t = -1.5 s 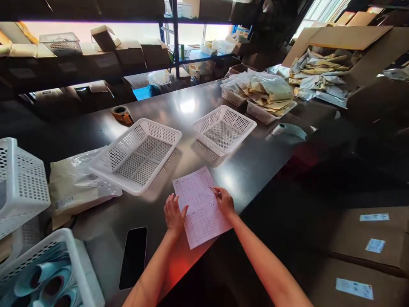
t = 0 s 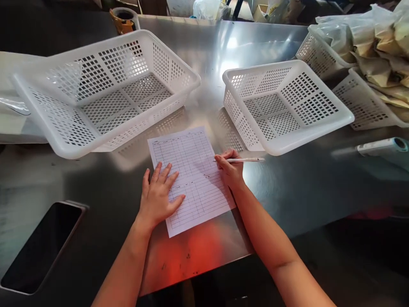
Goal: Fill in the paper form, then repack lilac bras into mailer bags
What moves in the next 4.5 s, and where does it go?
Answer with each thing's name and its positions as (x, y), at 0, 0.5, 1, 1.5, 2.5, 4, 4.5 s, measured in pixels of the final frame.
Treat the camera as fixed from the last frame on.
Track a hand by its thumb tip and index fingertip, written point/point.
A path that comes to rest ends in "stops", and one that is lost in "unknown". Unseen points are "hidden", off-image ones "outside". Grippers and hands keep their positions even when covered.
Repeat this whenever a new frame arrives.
printed paper form: (191, 179) (196, 191) (196, 187) (196, 187) (196, 187) (194, 192) (195, 191)
white pen: (239, 159) (236, 137) (219, 129) (223, 130) (224, 129) (218, 132) (218, 131)
smartphone: (43, 246) (43, 246) (43, 246) (49, 237) (67, 229) stops
left hand: (181, 193)/(179, 173) (183, 202)/(183, 183) (170, 187)/(160, 171) (73, 240)/(2, 251) (169, 194)/(155, 179) (181, 170)/(171, 153) (181, 170)/(172, 152)
right hand: (215, 156)/(224, 160) (211, 135)/(220, 143) (203, 131)/(209, 139) (205, 132)/(210, 135) (206, 131)/(210, 134) (203, 134)/(210, 141) (204, 132)/(210, 140)

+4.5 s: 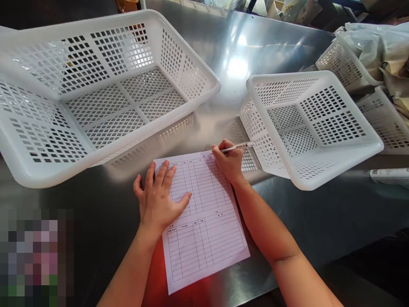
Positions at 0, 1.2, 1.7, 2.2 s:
printed paper form: (199, 215) (203, 212) (202, 210) (190, 198)
white pen: (233, 148) (244, 144) (270, 234) (257, 216)
left hand: (185, 189)/(176, 168) (178, 225)/(171, 196) (178, 223)/(170, 194) (173, 215)/(164, 189)
right hand: (215, 146)/(222, 156) (222, 139)/(233, 146) (247, 208)/(241, 200) (251, 198)/(246, 197)

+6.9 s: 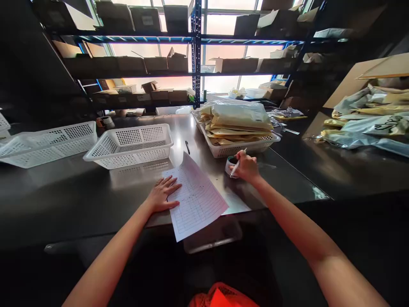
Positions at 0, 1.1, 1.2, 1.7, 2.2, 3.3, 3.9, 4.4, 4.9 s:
printed paper form: (193, 198) (223, 206) (223, 204) (225, 204) (226, 204) (224, 203) (224, 202) (223, 203) (225, 211)
white pen: (238, 163) (205, 164) (205, 164) (206, 169) (205, 170) (205, 169) (206, 167) (203, 171) (201, 171)
label roll with blue backing: (232, 167) (252, 164) stops
left hand: (178, 203)/(180, 185) (230, 221)/(220, 199) (231, 221)/(220, 199) (230, 221)/(222, 202) (228, 222)/(223, 203) (228, 221)/(223, 202) (228, 215)/(222, 202) (221, 207)/(221, 201) (219, 216)/(218, 206)
right hand: (231, 166)/(236, 159) (191, 172)/(199, 173) (191, 173)/(199, 174) (193, 176)/(200, 178) stops

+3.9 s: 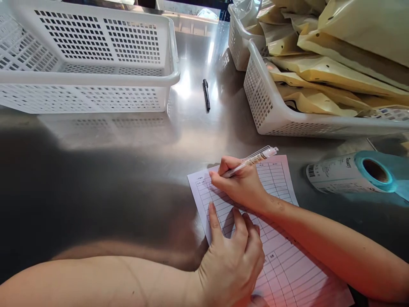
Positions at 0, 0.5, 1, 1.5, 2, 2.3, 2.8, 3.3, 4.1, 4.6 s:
printed paper form: (265, 243) (260, 238) (253, 242) (246, 236) (266, 248) (262, 242) stops
white pen: (246, 163) (235, 166) (230, 165) (229, 164) (247, 166) (243, 166) stops
left hand: (281, 298)/(258, 235) (255, 247)/(254, 228) (241, 248)/(242, 227) (239, 259)/(242, 227) (262, 289)/(256, 234) (276, 295)/(257, 236) (278, 296)/(259, 236) (279, 298)/(259, 237) (277, 297)/(259, 236) (271, 292)/(257, 236)
right hand: (214, 173)/(228, 181) (212, 175)/(225, 181) (208, 178)/(223, 182) (208, 180)/(223, 183) (213, 174)/(227, 182) stops

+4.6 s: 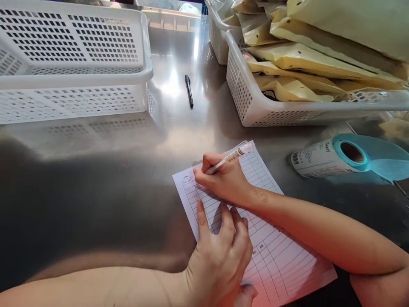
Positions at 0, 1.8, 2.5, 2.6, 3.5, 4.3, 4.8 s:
white pen: (226, 159) (214, 162) (233, 160) (233, 158) (231, 162) (230, 164) (235, 158)

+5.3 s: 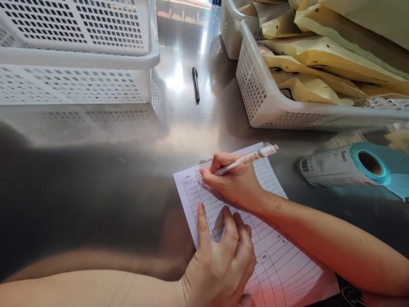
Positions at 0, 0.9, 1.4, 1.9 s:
left hand: (269, 294)/(251, 235) (261, 290)/(253, 235) (269, 295)/(252, 234) (266, 292)/(251, 234)

